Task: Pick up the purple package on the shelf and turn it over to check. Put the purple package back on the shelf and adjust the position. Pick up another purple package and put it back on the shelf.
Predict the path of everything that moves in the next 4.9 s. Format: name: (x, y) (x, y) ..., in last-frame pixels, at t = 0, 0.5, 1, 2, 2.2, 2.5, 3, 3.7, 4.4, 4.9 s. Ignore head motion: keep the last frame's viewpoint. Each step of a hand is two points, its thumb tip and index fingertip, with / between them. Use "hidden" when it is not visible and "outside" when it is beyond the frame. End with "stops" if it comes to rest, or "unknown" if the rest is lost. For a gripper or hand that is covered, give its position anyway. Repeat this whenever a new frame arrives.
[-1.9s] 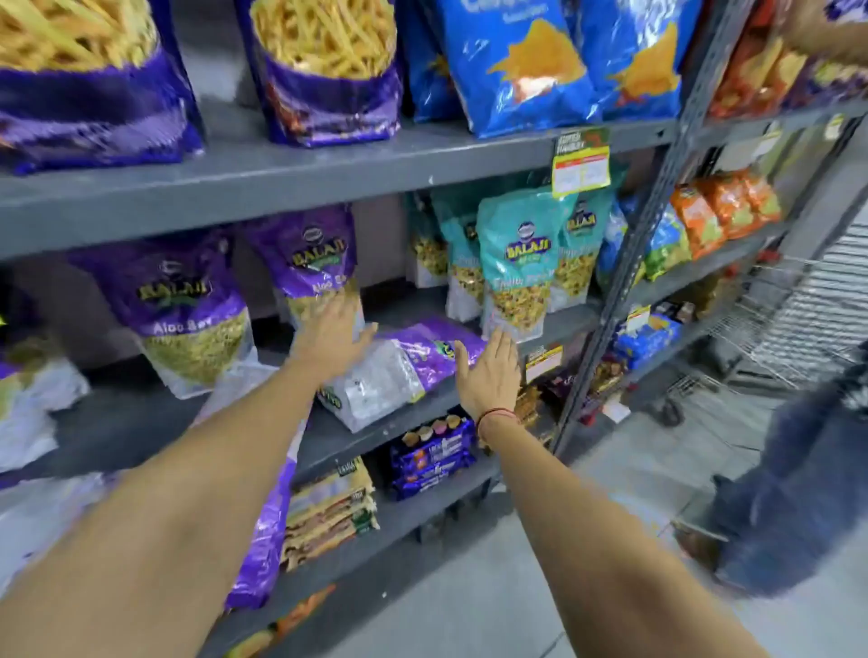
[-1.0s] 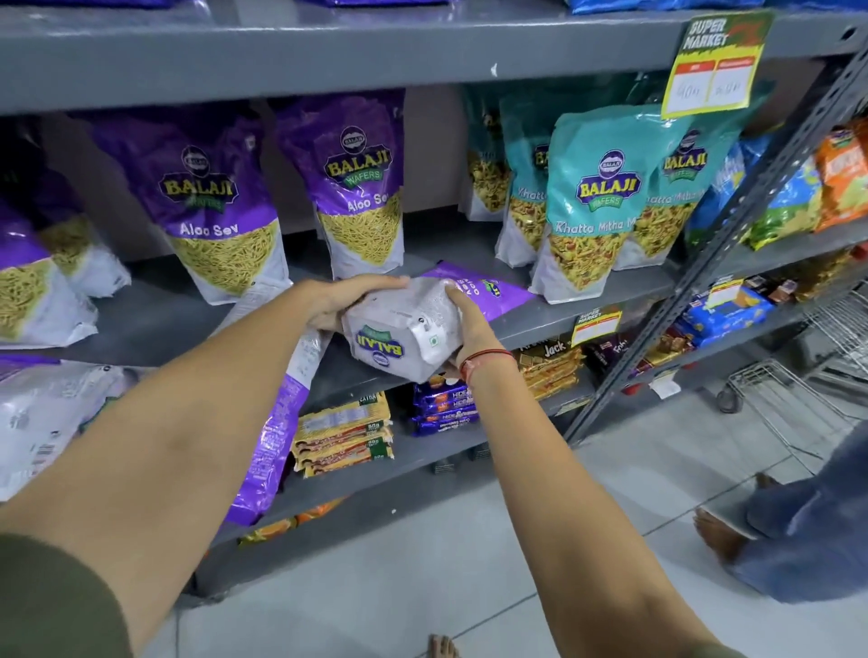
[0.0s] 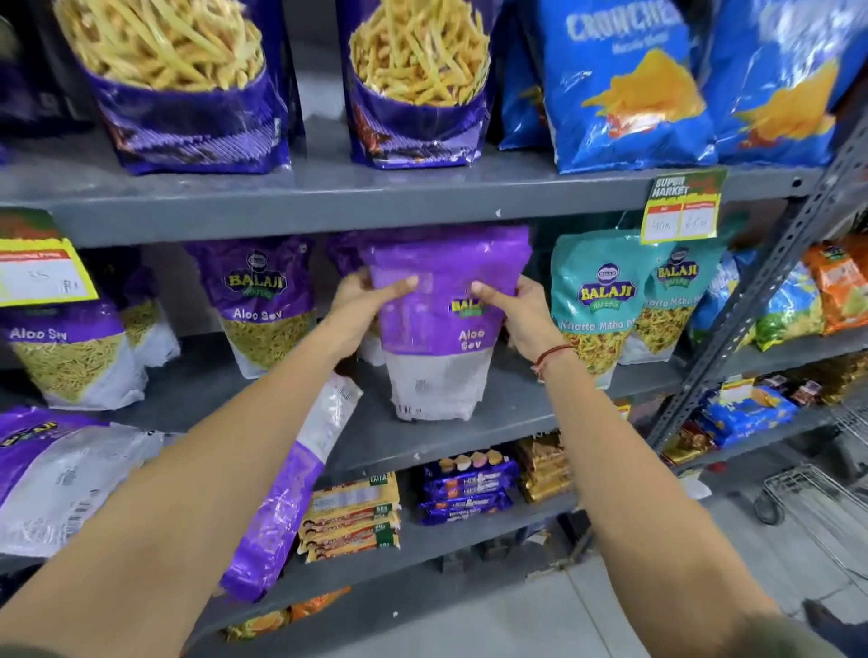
purple Balaji Aloo Sev pouch: (442, 320) (437, 329) (445, 327) (408, 314) (414, 323) stops
purple Balaji Aloo Sev pouch: (296, 475) (296, 475) (296, 475) (296, 475) (296, 475) (296, 475) (225, 487) (192, 531) (195, 529) (188, 361)
left hand: (416, 290)/(408, 281) (396, 288)/(371, 280) (486, 437)/(421, 390) (404, 385)/(380, 373) (409, 390)/(382, 377) (395, 393)/(372, 380) (352, 482)/(347, 489) (281, 441)/(273, 494) (294, 487)/(291, 488) (186, 355)/(177, 337)
right hand: (469, 292)/(475, 280) (468, 298)/(473, 287) (465, 345)/(468, 355) (421, 364)/(435, 340) (426, 375)/(444, 351) (434, 375)/(458, 364) (291, 385)/(309, 369) (308, 391)/(337, 387) (269, 416)/(276, 433) (257, 358)/(261, 350)

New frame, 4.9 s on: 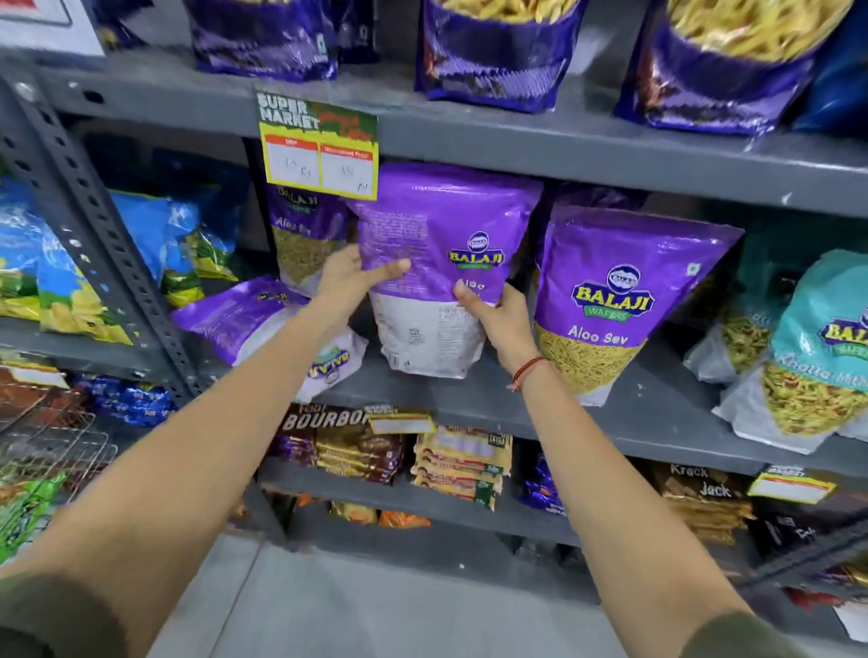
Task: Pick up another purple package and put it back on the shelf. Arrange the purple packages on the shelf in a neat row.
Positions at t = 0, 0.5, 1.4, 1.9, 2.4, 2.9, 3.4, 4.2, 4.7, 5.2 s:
purple Balaji Aloo Sev pouch: (437, 269) (429, 286) (430, 273) (451, 271) (453, 278) stops
purple Balaji Aloo Sev pouch: (258, 330) (258, 330) (258, 330) (258, 330) (258, 330) (275, 338) (277, 347) (305, 335) (298, 265) (301, 264)
left hand: (404, 270)/(401, 252) (389, 210)/(381, 216) (433, 350)/(409, 321) (410, 344)/(403, 318) (412, 346)/(405, 322) (262, 331)/(217, 345) (273, 349)/(279, 358) (263, 315)/(277, 331) (236, 215)/(233, 206) (291, 328)/(278, 316)
right hand: (454, 290)/(459, 284) (463, 270)/(472, 258) (445, 332)/(466, 311) (452, 330)/(477, 307) (455, 343)/(486, 328) (340, 330)/(367, 326) (324, 302)/(322, 344) (299, 308)/(300, 302) (309, 245)/(320, 233) (314, 276)/(329, 271)

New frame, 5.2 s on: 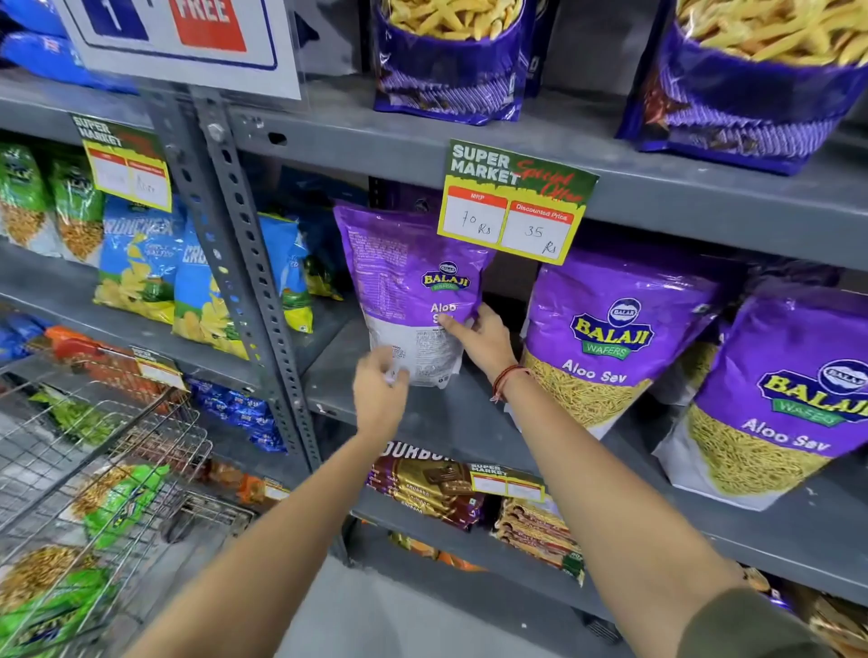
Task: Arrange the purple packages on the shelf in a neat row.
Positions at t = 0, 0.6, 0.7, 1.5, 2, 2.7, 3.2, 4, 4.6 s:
purple Balaji Aloo Sev pouch: (414, 294) (415, 304) (411, 301) (402, 290) (401, 295) (393, 295) (386, 301) stops
left hand: (405, 369)/(391, 352) (424, 374)/(396, 344) (414, 379)/(393, 346) (384, 369)/(369, 342) (375, 389)/(366, 362) (382, 388)/(363, 366) (509, 435)/(491, 391) (551, 437)/(532, 426) (723, 504)/(688, 430)
right hand: (437, 316)/(450, 311) (405, 345)/(409, 348) (420, 346)/(427, 345) (418, 367)/(432, 348) (406, 382)/(429, 384) (403, 388)/(420, 394) (566, 422)/(602, 435) (645, 442)/(673, 449) (764, 473)/(779, 462)

